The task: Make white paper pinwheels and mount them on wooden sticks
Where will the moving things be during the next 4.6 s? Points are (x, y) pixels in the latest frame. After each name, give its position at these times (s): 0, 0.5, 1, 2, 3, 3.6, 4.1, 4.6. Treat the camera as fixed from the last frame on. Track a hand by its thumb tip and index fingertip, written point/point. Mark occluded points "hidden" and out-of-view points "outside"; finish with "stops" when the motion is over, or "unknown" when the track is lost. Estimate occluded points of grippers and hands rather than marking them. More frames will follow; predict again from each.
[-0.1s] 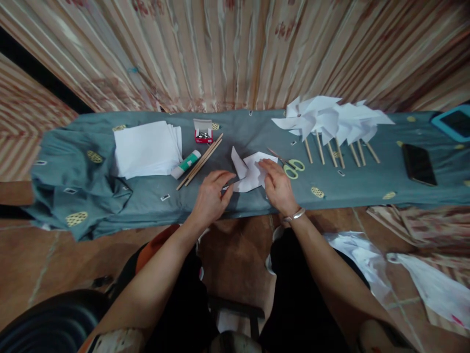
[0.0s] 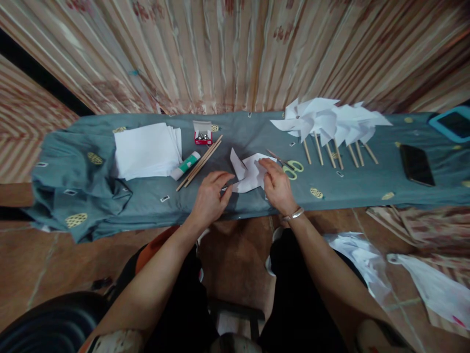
white paper pinwheel: (250, 173) (249, 174) (246, 179) (240, 182) stops
left hand: (229, 186)/(234, 178) (248, 211)/(254, 205) (228, 202)/(233, 192) (238, 207)/(239, 204) (237, 208)/(238, 207) stops
right hand: (267, 175)/(256, 161) (269, 169)/(263, 152) (268, 179)/(264, 164) (273, 199)/(258, 189) (270, 189)/(259, 186) (259, 195)/(258, 196) (244, 190)/(244, 192) (242, 188)/(243, 190)

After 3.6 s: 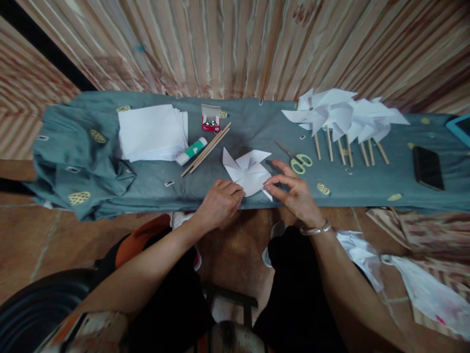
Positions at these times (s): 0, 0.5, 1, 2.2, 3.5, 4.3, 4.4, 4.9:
left hand: (242, 197)/(243, 197) (242, 200)/(243, 198) (241, 200)/(242, 200) (241, 200)/(240, 202) (241, 201)/(240, 201) (241, 199)/(241, 199) (237, 194)/(239, 194) (225, 178)/(230, 178)
right hand: (266, 186)/(265, 187) (251, 180)/(250, 182) (249, 177)/(249, 181) (250, 177)/(249, 180) (248, 177)/(246, 178) (252, 185)/(241, 178) stops

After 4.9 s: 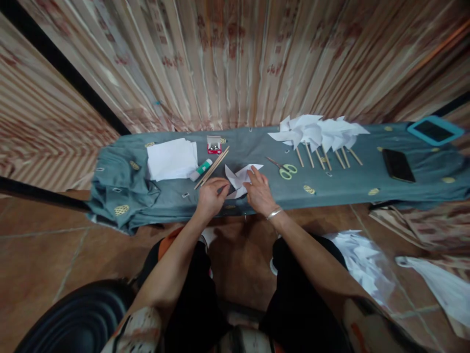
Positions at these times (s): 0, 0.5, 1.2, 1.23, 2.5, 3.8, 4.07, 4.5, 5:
left hand: (229, 186)/(233, 186) (233, 207)/(232, 204) (219, 187)/(221, 186) (219, 185)/(221, 184) (232, 177)/(234, 178) (236, 181)/(232, 178) (238, 183)/(235, 179) (238, 184)/(235, 180) (238, 187)/(238, 186)
right hand: (249, 191)/(244, 189) (247, 190)/(243, 187) (247, 189)/(242, 188) (248, 189)/(242, 188) (245, 194)/(235, 181) (239, 188)/(234, 183) (241, 183)/(238, 185) (241, 181)/(257, 157) (241, 183)/(260, 159)

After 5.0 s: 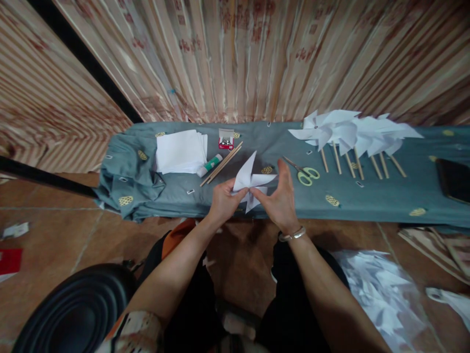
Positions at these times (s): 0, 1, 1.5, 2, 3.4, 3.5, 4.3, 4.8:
white paper pinwheel: (248, 186) (245, 181) (247, 186) (249, 186) (244, 185) (244, 185) (233, 177) (190, 155)
left hand: (248, 190)/(248, 188) (244, 183)/(240, 178) (247, 188)/(246, 183) (250, 190)/(248, 187) (246, 188)/(245, 186) (246, 187)/(244, 185) (235, 178)/(233, 177) (190, 157)/(190, 157)
right hand: (251, 186)/(278, 159) (265, 181)/(279, 164) (249, 184)/(252, 176) (250, 186)/(253, 178) (245, 186)/(249, 176) (246, 186)/(250, 175) (261, 177)/(260, 175) (231, 163)/(228, 164)

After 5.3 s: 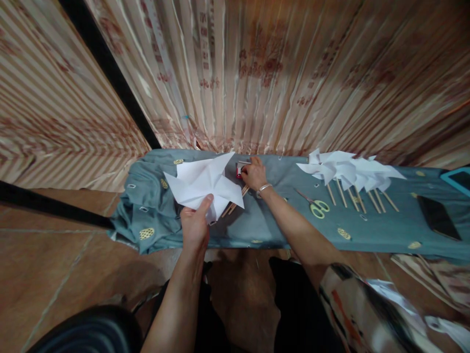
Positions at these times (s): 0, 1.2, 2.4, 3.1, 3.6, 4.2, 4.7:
white paper pinwheel: (212, 189) (219, 190) (220, 192) (219, 192) (218, 193) (225, 194) (231, 193)
left hand: (214, 193)/(208, 189) (221, 196)/(214, 191) (222, 196)/(217, 193) (221, 197)/(217, 194) (220, 197)/(216, 195) (228, 198)/(222, 194) (234, 197)/(227, 194)
right hand: (244, 173)/(242, 174) (244, 171)/(244, 169) (244, 169)/(243, 170) (244, 169)/(243, 170) (246, 169)/(244, 170) (273, 202)/(269, 202) (266, 201)/(266, 202)

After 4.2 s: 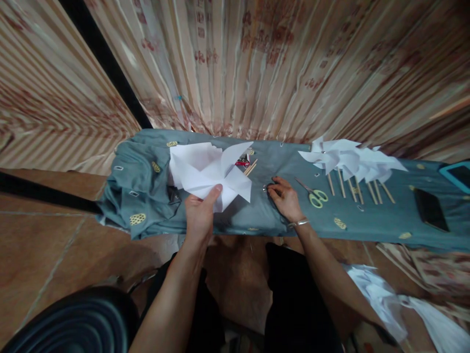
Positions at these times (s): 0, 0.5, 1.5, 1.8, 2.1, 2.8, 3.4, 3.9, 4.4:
white paper pinwheel: (221, 179) (228, 179) (217, 178) (216, 179) (216, 179) (215, 178) (223, 180) (230, 180) (232, 180)
small metal thumbtack: (264, 188) (262, 186) (255, 170) (262, 169) (257, 176) (263, 182) (269, 188) (268, 188) (274, 187)
left hand: (223, 184)/(217, 180) (231, 183)/(224, 180) (218, 183)/(213, 179) (217, 183)/(212, 178) (219, 183)/(214, 180) (216, 183)/(211, 179) (225, 184)/(220, 181) (233, 185)/(227, 182) (234, 185)/(228, 181)
right hand: (270, 190)/(266, 190) (263, 189)/(264, 190) (257, 173)/(254, 174) (264, 171)/(260, 169) (261, 182)/(257, 182) (250, 164)/(246, 165) (270, 193)/(266, 190) (269, 191)/(265, 193) (279, 188)/(273, 185)

